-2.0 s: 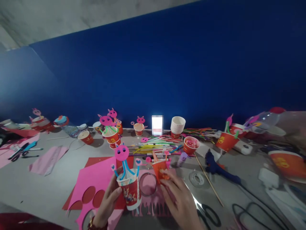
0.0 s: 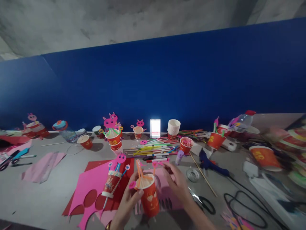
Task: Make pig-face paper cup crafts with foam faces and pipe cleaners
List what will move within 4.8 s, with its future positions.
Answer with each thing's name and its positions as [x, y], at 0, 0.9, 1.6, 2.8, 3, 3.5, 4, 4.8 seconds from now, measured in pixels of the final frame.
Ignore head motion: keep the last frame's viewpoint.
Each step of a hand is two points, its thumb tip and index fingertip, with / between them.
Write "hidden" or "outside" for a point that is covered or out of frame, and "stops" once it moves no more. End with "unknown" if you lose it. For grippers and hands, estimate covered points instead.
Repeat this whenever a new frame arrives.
red paper cup with orange straws: [149, 194] [147, 199] [143, 193] [162, 209] [161, 210] [162, 211] [159, 212] [157, 212]
pink foam pig face: [143, 142] [143, 142] [144, 142] [160, 170] [161, 170] [160, 171] [158, 171] [155, 172]
left hand: [141, 189]/[140, 171] [140, 200]/[140, 178] [138, 189]/[142, 178] [155, 207]/[155, 180] [154, 207]/[155, 180] [153, 206]/[155, 181] [150, 205]/[156, 181] [148, 210]/[153, 184]
right hand: [165, 170]/[162, 164] [149, 142]/[149, 140] [144, 141]/[146, 138] [160, 170]/[157, 158] [161, 170]/[158, 158] [160, 171]/[155, 160] [159, 172]/[151, 159] [157, 175]/[150, 153]

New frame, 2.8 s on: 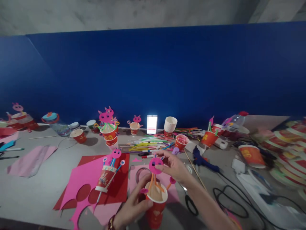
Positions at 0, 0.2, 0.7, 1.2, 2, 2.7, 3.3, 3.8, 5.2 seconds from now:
red paper cup with orange straws: [155, 203] [155, 204] [155, 205] [153, 206] [151, 206] [149, 203] [148, 202] [150, 203] [149, 206]
pink foam pig face: [156, 165] [157, 165] [156, 166] [154, 167] [151, 168] [150, 170] [151, 194] [152, 182] [150, 173]
left hand: [149, 201]/[150, 175] [148, 201]/[150, 176] [148, 200]/[150, 176] [145, 200]/[151, 176] [142, 204]/[148, 179] [141, 202]/[145, 177] [141, 213]/[140, 183] [143, 216]/[142, 185] [137, 213]/[144, 181]
right hand: [156, 166]/[153, 154] [157, 166]/[154, 154] [156, 167]/[152, 156] [155, 168]/[147, 155] [153, 170]/[146, 149] [156, 168]/[150, 152] [161, 200]/[158, 196] [154, 185]/[156, 184] [154, 172]/[156, 169]

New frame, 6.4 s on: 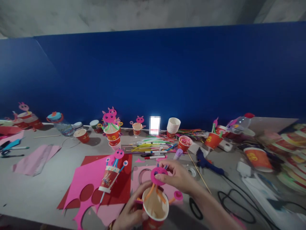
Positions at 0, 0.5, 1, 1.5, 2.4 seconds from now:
red paper cup with orange straws: [155, 209] [155, 209] [155, 209] [156, 208] [156, 199]
pink foam pig face: [159, 176] [159, 176] [159, 175] [160, 174] [159, 168]
left hand: [145, 216]/[149, 182] [145, 218]/[150, 184] [144, 217]/[151, 183] [145, 214]/[153, 182] [151, 209]/[150, 177]
right hand: [157, 175]/[165, 177] [154, 175]/[164, 177] [153, 179]/[162, 176] [154, 177]/[163, 176] [156, 171]/[157, 168]

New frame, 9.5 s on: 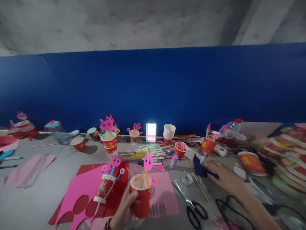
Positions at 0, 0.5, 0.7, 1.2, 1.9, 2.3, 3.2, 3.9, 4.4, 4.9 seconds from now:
red paper cup with orange straws: [141, 195] [146, 178] [147, 178] [152, 177] [151, 174] [152, 173] [151, 176] [150, 175] [150, 176] [149, 179]
pink foam pig face: [148, 162] [146, 156] [148, 156] [155, 154] [152, 152] [154, 151] [152, 153] [149, 152] [150, 153] [148, 155]

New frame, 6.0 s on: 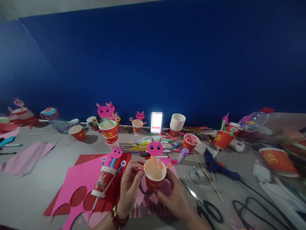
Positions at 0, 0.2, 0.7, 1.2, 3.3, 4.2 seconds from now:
red paper cup puppet with blue straws and pink face: [104, 181] [104, 181] [104, 181] [104, 181] [158, 192] [173, 175]
red paper cup with orange straws: [154, 174] [155, 175] [153, 175] [155, 174] [152, 170] [142, 164]
pink foam pig face: [155, 148] [155, 149] [154, 149] [156, 149] [153, 147] [143, 138]
left hand: [141, 170]/[143, 168] [141, 169]/[143, 170] [140, 167]/[141, 168] [143, 169]/[143, 165] [153, 219]/[151, 180] [140, 176]/[143, 163]
right hand: [158, 189]/[159, 170] [157, 188]/[159, 170] [156, 188]/[157, 171] [157, 188]/[160, 169] [160, 186]/[155, 171] [182, 182]/[179, 162]

